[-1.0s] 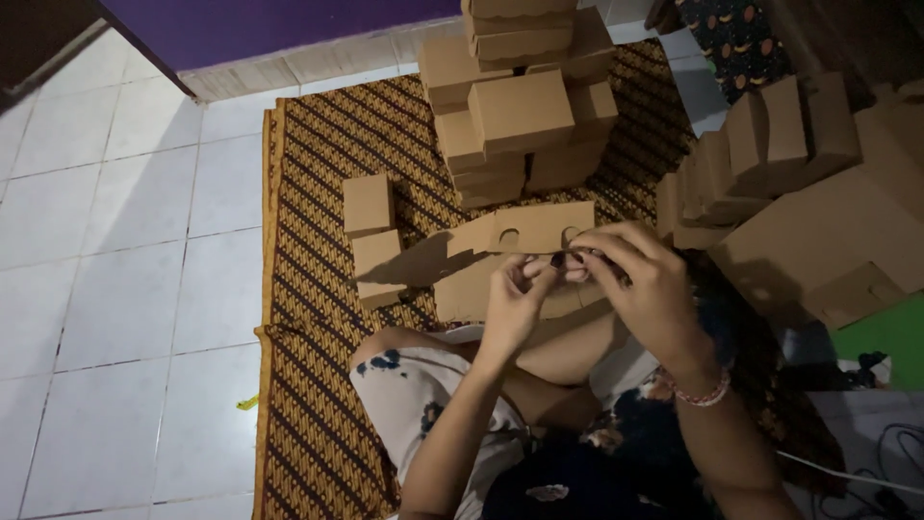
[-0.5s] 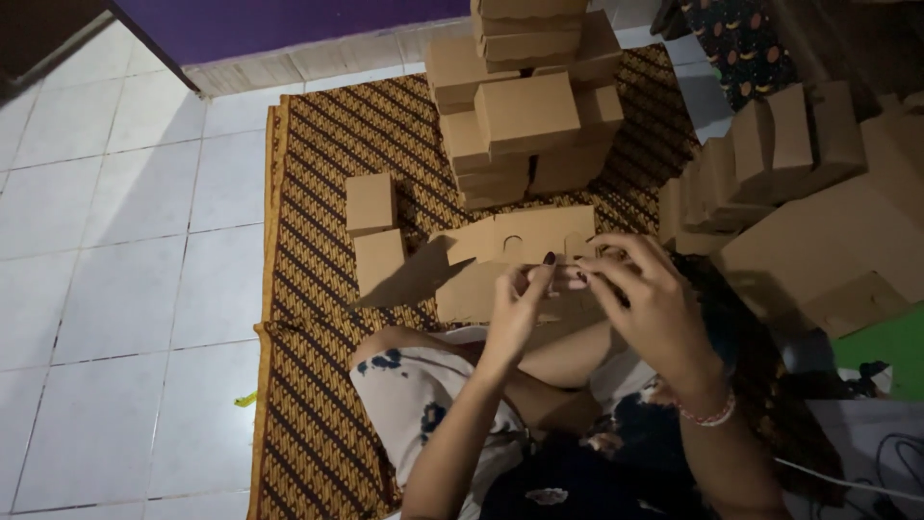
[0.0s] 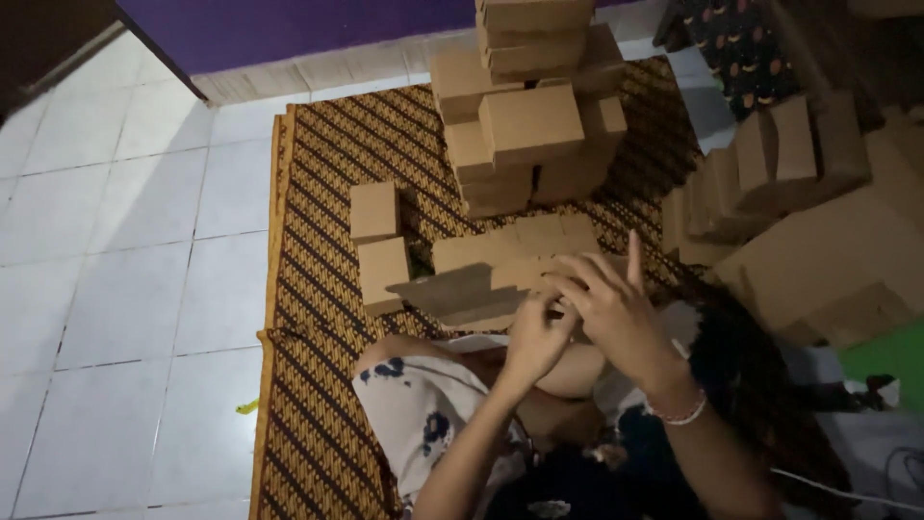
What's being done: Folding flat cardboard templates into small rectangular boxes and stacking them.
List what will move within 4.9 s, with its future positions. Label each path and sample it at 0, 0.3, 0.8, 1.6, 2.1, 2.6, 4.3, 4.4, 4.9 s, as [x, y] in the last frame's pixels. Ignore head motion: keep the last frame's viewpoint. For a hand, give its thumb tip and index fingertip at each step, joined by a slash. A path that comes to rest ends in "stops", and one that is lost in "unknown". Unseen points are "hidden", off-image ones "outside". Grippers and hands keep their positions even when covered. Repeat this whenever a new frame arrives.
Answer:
brown cardboard box template: [517, 285] [516, 280] [530, 286] [528, 282] [535, 308] [539, 316] [534, 319] [535, 319] [531, 310]
left hand: [575, 301]/[572, 300] [585, 309]/[575, 304] [498, 280]/[551, 287] [530, 287]/[536, 277] [535, 334]/[539, 310] [555, 325]/[563, 296] [535, 325]/[552, 304] [540, 321]/[555, 300] [514, 311]/[533, 283]
right hand: [579, 299]/[556, 281] [575, 288]/[562, 286] [598, 285]/[585, 282] [599, 271]/[594, 265] [585, 279]/[581, 273] [584, 273]/[577, 270] [580, 284]/[577, 286] stops

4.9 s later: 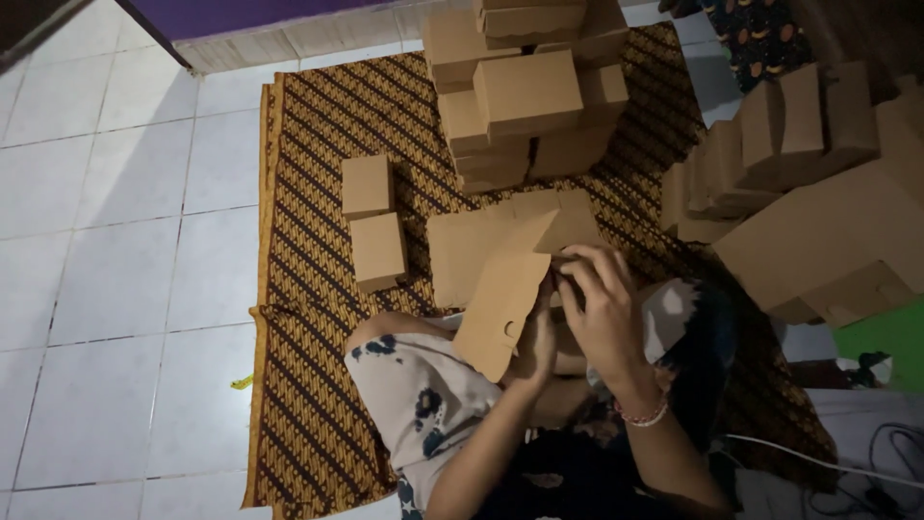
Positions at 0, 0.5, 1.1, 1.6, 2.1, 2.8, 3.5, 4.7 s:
brown cardboard box template: [525, 296] [515, 284] [516, 275] [521, 284] [530, 279] [528, 279] [530, 259] [526, 260]
left hand: [509, 297]/[528, 268] [562, 270]/[537, 269] [562, 307]/[553, 304] [571, 291]/[553, 297] [510, 249]/[525, 290] [502, 274]/[510, 285] [533, 267]/[528, 252] [539, 277]/[531, 251]
right hand: [575, 275]/[568, 273] [577, 276]/[570, 265] [530, 302]/[524, 291] [556, 267]/[554, 265] [572, 255]/[569, 254] [552, 264]/[559, 262] [569, 254]/[574, 258] [561, 261]/[561, 258]

